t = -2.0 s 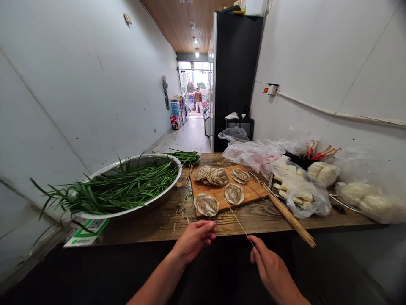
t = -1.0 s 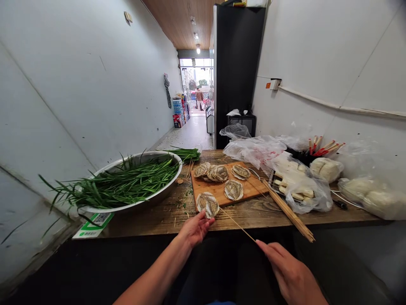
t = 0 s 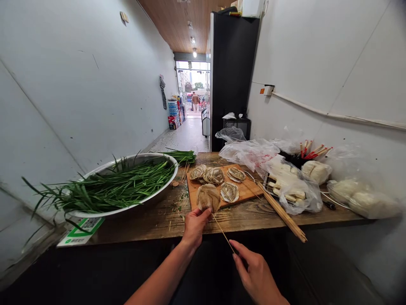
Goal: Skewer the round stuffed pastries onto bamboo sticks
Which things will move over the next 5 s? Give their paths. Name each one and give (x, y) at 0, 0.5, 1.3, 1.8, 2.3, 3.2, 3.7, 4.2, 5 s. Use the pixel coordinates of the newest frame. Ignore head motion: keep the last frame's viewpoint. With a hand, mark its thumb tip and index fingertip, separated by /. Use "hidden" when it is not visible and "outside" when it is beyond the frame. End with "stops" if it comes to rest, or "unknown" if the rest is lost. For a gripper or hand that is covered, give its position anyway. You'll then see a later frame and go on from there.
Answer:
round stuffed pastry: (208, 198) (204, 193) (211, 196) (214, 198) (214, 199) (211, 200) (214, 204) (213, 209) (217, 213)
bamboo skewer: (224, 235) (221, 225) (224, 229) (225, 231) (223, 232) (220, 234) (225, 232) (224, 238) (229, 238)
right hand: (237, 255)/(229, 243) (236, 253)/(228, 239) (236, 254)/(228, 241) (234, 246)/(225, 240) (232, 258)/(223, 242) (226, 253)/(220, 239) (231, 247)/(223, 234) (227, 245)/(222, 236) (228, 237)/(222, 231)

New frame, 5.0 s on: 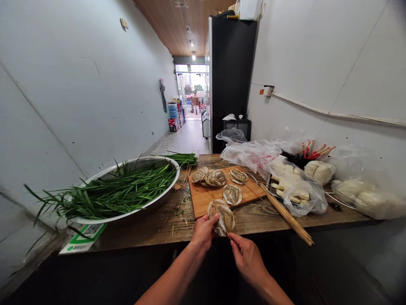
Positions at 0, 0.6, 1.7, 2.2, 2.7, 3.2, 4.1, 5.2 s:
bamboo skewer: (233, 242) (244, 261) (238, 261) (239, 264) (246, 263) (241, 263) (243, 263) (231, 256)
right hand: (233, 241)/(226, 235) (231, 234)/(226, 236) (229, 237)/(224, 242) (227, 238)/(221, 239) (227, 234)/(220, 234) (226, 234)/(221, 234) (228, 234)/(223, 235) (223, 229)/(218, 233)

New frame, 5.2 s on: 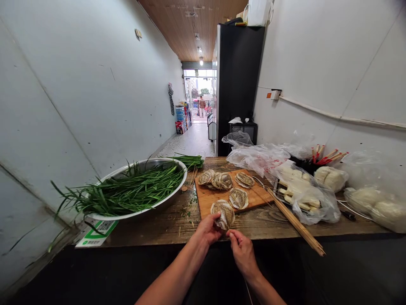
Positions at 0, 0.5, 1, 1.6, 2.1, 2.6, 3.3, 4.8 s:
bamboo skewer: (239, 260) (239, 261) (241, 261) (240, 262) (242, 263) (237, 246) stops
right hand: (231, 232)/(225, 236) (229, 231)/(225, 237) (228, 231)/(224, 238) (231, 235)/(227, 242) (227, 228)/(226, 238) (234, 241)/(230, 249) (232, 238)/(228, 245) (235, 245)/(227, 241)

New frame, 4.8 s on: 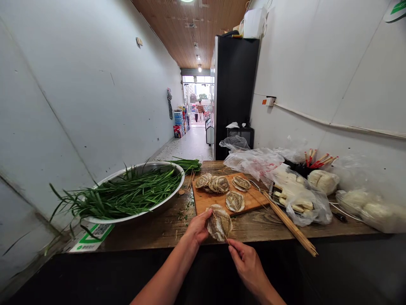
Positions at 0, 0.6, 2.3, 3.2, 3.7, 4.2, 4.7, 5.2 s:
round stuffed pastry: (219, 223) (222, 223) (219, 217) (221, 224) (220, 220) (219, 216) (216, 214) (216, 212)
bamboo skewer: (232, 249) (236, 252) (234, 253) (246, 264) (247, 263) (242, 260) (234, 251) (233, 247)
left hand: (214, 211)/(215, 211) (218, 215)/(217, 214) (222, 219)/(220, 218) (219, 218)/(218, 215) (218, 214)/(217, 214) (218, 211)/(217, 210) (215, 209)/(214, 210) (214, 208)/(213, 207)
right hand: (231, 247)/(224, 243) (233, 240)/(230, 249) (226, 231)/(224, 239) (232, 242)/(230, 252) (232, 240)/(232, 252) (230, 234)/(224, 240) (224, 231)/(219, 237) (224, 228)/(220, 237)

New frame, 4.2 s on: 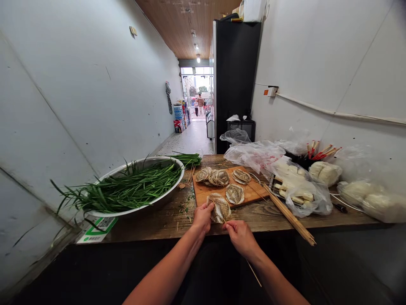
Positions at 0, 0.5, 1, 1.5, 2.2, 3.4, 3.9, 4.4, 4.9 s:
bamboo skewer: (240, 249) (232, 241) (231, 237) (230, 232) (226, 227) (223, 217) (225, 221) stops
left hand: (217, 203)/(216, 203) (214, 202)/(213, 202) (213, 201)/(211, 200) (213, 201)/(213, 200) (215, 203)/(216, 192) (217, 201)/(217, 192) (208, 193)/(209, 185) (214, 205)/(216, 194) (216, 204)/(217, 194)
right hand: (228, 226)/(222, 231) (223, 222)/(218, 228) (222, 220)/(218, 229) (227, 226)/(222, 234) (225, 224)/(224, 233) (225, 218)/(223, 227) (224, 216)/(222, 220) (231, 230)/(226, 230) (230, 224)/(228, 232)

